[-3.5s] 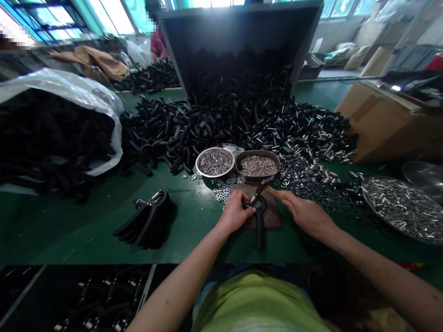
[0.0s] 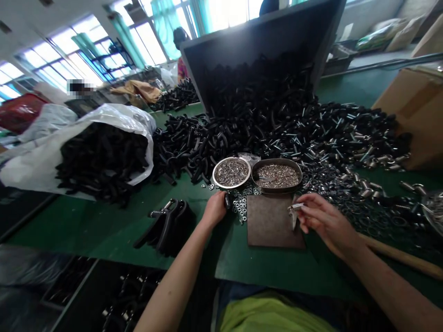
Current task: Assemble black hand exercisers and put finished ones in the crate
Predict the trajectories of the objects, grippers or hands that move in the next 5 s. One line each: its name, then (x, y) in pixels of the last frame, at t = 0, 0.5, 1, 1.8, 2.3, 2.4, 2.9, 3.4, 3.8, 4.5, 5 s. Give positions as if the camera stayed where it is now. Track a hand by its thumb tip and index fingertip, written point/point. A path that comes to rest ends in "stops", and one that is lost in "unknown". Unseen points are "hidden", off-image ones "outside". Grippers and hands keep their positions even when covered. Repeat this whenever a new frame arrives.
black slotted exerciser handle: (227, 201) (235, 239) (253, 254) (284, 267) (278, 265) (281, 267) (284, 250) (267, 244) (257, 237) (253, 238) (250, 235)
small silver spring: (296, 207) (275, 240) (276, 239) (294, 247) (287, 229) (290, 230) (292, 238) (274, 217) (251, 207) (246, 212) (246, 211)
adjustment screw with black knob: hidden hidden hidden hidden hidden hidden hidden hidden (323, 156) (262, 227) (259, 229)
left hand: (230, 203)/(232, 201) (262, 242)/(258, 235) (270, 252)/(265, 248) (303, 279)/(294, 267) (281, 236)/(293, 254) (278, 232)/(295, 255) (302, 250)/(297, 259) (269, 222)/(278, 239) (253, 212)/(258, 223) (251, 222)/(256, 228) (251, 221)/(256, 223)
right hand: (302, 205)/(298, 202) (271, 244)/(271, 238) (273, 242)/(273, 233) (302, 247)/(300, 238) (310, 251)/(307, 253) (291, 248)/(289, 251) (296, 248)/(287, 247) (337, 156)/(336, 153) (325, 159)/(322, 153) (266, 230)/(260, 216) (266, 232)/(261, 221)

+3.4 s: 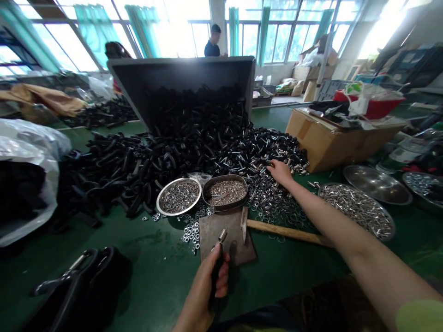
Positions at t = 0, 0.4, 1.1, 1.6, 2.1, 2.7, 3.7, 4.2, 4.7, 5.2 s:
black slotted exerciser handle: (216, 269) (206, 266) (199, 269) (195, 267) (208, 244) (215, 246) (215, 247) (216, 248) (217, 248) (197, 263)
small silver spring: (222, 236) (198, 232) (191, 240) (190, 239) (211, 228) (221, 230) (221, 231) (222, 231) (221, 231) (208, 231)
adjustment screw with black knob: hidden (257, 170) (206, 253) (204, 256) (214, 244) (218, 248) (218, 248) (219, 250) (219, 250) (191, 244)
left hand: (216, 243)/(228, 259) (201, 237)/(206, 248) (196, 250)/(202, 256) (195, 250)/(202, 250) (224, 251)/(205, 238) (225, 262)/(212, 240) (225, 261)/(212, 241) (225, 262)/(215, 233) (225, 261)/(218, 233) (182, 240)/(195, 244)
right hand: (268, 168)/(268, 166) (259, 172)/(257, 168) (209, 255)/(204, 241) (210, 257)/(207, 246) (214, 238)/(213, 252) (192, 188)/(191, 189) (212, 229)/(216, 232) (217, 204)/(218, 206) (221, 183)/(222, 185) (216, 221)/(217, 220)

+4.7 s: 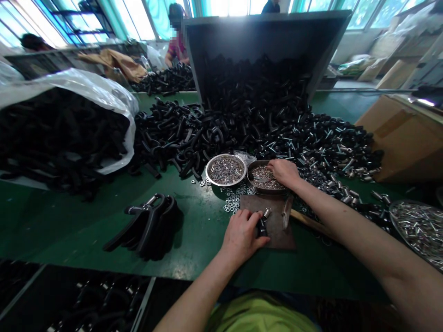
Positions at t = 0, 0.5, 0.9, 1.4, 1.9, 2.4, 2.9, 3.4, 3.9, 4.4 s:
wooden-handled hammer: (320, 228) (320, 228) (320, 228) (320, 228) (333, 235) (318, 253) (316, 236) (325, 223) (330, 231) (328, 230)
black slotted exerciser handle: (261, 227) (246, 234) (252, 238) (252, 222) (254, 229) (254, 230) (255, 229) (255, 228) (254, 227) (276, 225)
small silver spring: (267, 213) (258, 209) (253, 209) (261, 208) (266, 217) (265, 217) (264, 217) (264, 215) (263, 215) (275, 202)
adjustment screw with black knob: (263, 230) (241, 216) (243, 218) (257, 221) (259, 230) (260, 232) (260, 231) (260, 230) (258, 229) (285, 214)
left hand: (268, 241)/(264, 214) (235, 210)/(244, 217) (237, 212)/(252, 218) (265, 233)/(258, 214) (263, 245)/(254, 221) (265, 244)/(253, 223) (266, 244)/(254, 222) (266, 244)/(254, 222) (266, 241)/(251, 222) (267, 221)/(262, 203)
right hand: (268, 167)/(268, 169) (275, 203)/(273, 202) (261, 224)/(262, 226) (264, 217)/(266, 220) (310, 229)/(315, 224) (301, 238)/(287, 224) (310, 234)/(295, 217) (310, 232)/(296, 212) (314, 226)/(308, 209) (273, 212)/(269, 209)

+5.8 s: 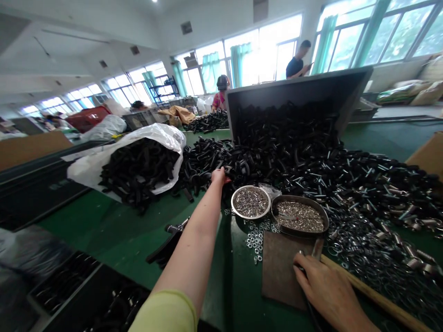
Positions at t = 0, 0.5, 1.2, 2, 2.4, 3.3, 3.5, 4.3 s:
black slotted exerciser handle: (306, 288) (319, 315) outside outside outside (292, 323) (289, 310) (286, 298)
small silver spring: (301, 254) (310, 261) (298, 292) (300, 290) (294, 289) (283, 266) (280, 263) (280, 257)
adjustment screw with black knob: hidden (337, 289) outside outside outside (296, 287) (292, 280) (297, 278)
black hooked exerciser handle: (226, 177) (249, 238) (279, 310) (276, 309) (273, 309) (274, 289) (271, 272) (265, 279)
left hand: (226, 166)/(225, 167) (262, 247)/(256, 229) outside/(299, 322) outside/(297, 303) outside/(269, 255) (298, 316)/(280, 259) (285, 283)/(273, 246) (247, 240)/(246, 233)
right hand: (301, 266)/(298, 270) (318, 275)/(309, 272) (310, 324)/(301, 324) outside/(306, 321) (308, 295)/(297, 308) (283, 275)/(286, 282) (283, 253)/(284, 254) (255, 199)/(258, 199)

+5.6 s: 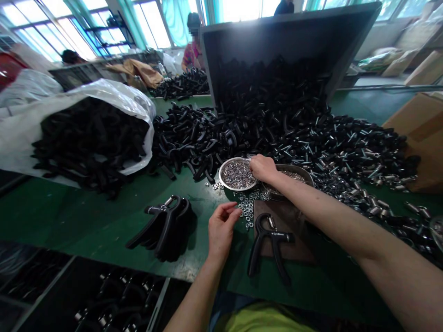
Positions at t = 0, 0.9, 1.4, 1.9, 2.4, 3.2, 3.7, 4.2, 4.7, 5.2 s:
wooden-handled hammer: (366, 253) (366, 253) (366, 253) (366, 253) (363, 247) (345, 279) (377, 277) (403, 283) (412, 286) (423, 290)
black slotted exerciser handle: (278, 256) (279, 258) (280, 257) (281, 260) (280, 257) (279, 256) (268, 252) (267, 204) (272, 236) (256, 223)
adjustment screw with black knob: (287, 238) (287, 238) (286, 238) (285, 238) (287, 237) (281, 235) (278, 233) hidden hidden hidden
black hooked exerciser handle: (258, 243) (259, 241) (263, 248) (262, 237) (261, 239) (260, 239) (253, 233) (257, 194) (276, 224) (262, 214)
left hand: (240, 209)/(236, 204) (266, 222)/(263, 215) (272, 229)/(270, 225) (272, 243)/(273, 231) (258, 250)/(271, 228) (259, 248)/(260, 242) (256, 242)/(254, 234) (265, 222)/(259, 198) (273, 235)/(273, 213) (269, 235)/(266, 221)
right hand: (254, 170)/(252, 171) (276, 210)/(271, 212) (268, 220)/(266, 219) (282, 218)/(277, 212) (328, 228)/(322, 219) (312, 259)/(298, 241) (329, 250)/(320, 231) (346, 250)/(338, 233) stops

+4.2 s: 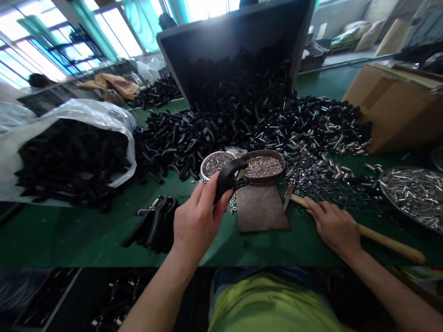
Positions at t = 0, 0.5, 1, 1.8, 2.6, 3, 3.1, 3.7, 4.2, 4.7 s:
wooden-handled hammer: (339, 223) (342, 222) (345, 222) (295, 199) stops
black slotted exerciser handle: (234, 184) (247, 212) (233, 204) (248, 223) (251, 222) (251, 223) stops
black hooked exerciser handle: (225, 178) (249, 201) (237, 196) (264, 217) stops
left hand: (231, 199)/(225, 180) (244, 210)/(244, 192) (240, 210)/(239, 200) (250, 225)/(247, 219) (250, 214)/(247, 206) (251, 220)/(240, 201) (251, 220)/(240, 202) (252, 216)/(243, 207) (260, 171)/(259, 170) (259, 166)/(259, 166)
right hand: (312, 212)/(306, 200) (313, 212)/(306, 200) (311, 211)/(306, 200) (263, 168)/(263, 169) (258, 162)/(256, 158) (266, 193)/(267, 195) (264, 196)/(265, 198) (253, 167)/(256, 169) (270, 165)/(269, 165) (271, 162)/(268, 163)

